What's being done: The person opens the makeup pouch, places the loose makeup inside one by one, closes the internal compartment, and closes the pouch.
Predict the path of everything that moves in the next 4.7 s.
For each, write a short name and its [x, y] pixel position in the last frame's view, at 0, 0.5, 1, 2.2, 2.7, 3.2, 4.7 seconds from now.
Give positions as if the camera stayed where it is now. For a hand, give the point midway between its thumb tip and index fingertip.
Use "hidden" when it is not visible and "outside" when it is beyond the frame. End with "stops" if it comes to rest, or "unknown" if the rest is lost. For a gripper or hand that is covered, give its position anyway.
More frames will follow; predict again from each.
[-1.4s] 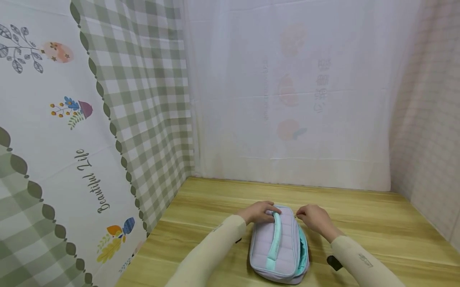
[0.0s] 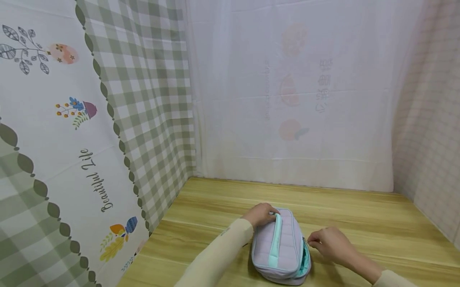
lavender makeup pouch with mint handle: [280, 246] [280, 245] [278, 237] [278, 233] [278, 233] [278, 235] [280, 237]
left hand: [284, 218] [283, 217] [271, 213] [263, 227] [268, 227] stops
right hand: [315, 248] [312, 281] [322, 259] [316, 219] [318, 224] [321, 232] [324, 271]

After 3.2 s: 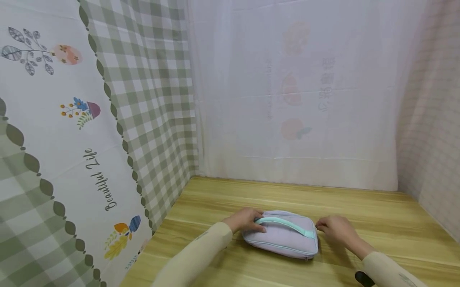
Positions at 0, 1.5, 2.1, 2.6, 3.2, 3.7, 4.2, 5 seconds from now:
left hand: [270, 228] [271, 229] [271, 229] [271, 228] [269, 211] [262, 211] [257, 220] [260, 212]
right hand: [323, 231] [327, 270] [315, 272] [315, 271] [316, 254] [316, 246] [322, 227] [306, 222]

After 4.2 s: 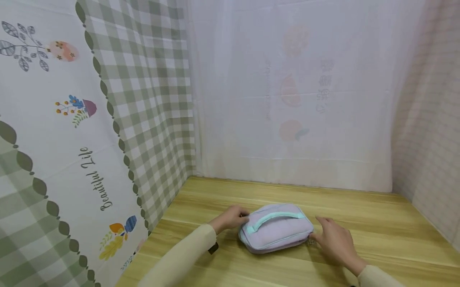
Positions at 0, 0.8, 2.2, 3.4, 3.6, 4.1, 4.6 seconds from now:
left hand: [254, 221] [258, 213] [262, 218] [259, 208] [257, 202] [251, 212] unknown
right hand: [319, 228] [303, 223] [291, 251] [314, 230] [309, 236] [306, 239] unknown

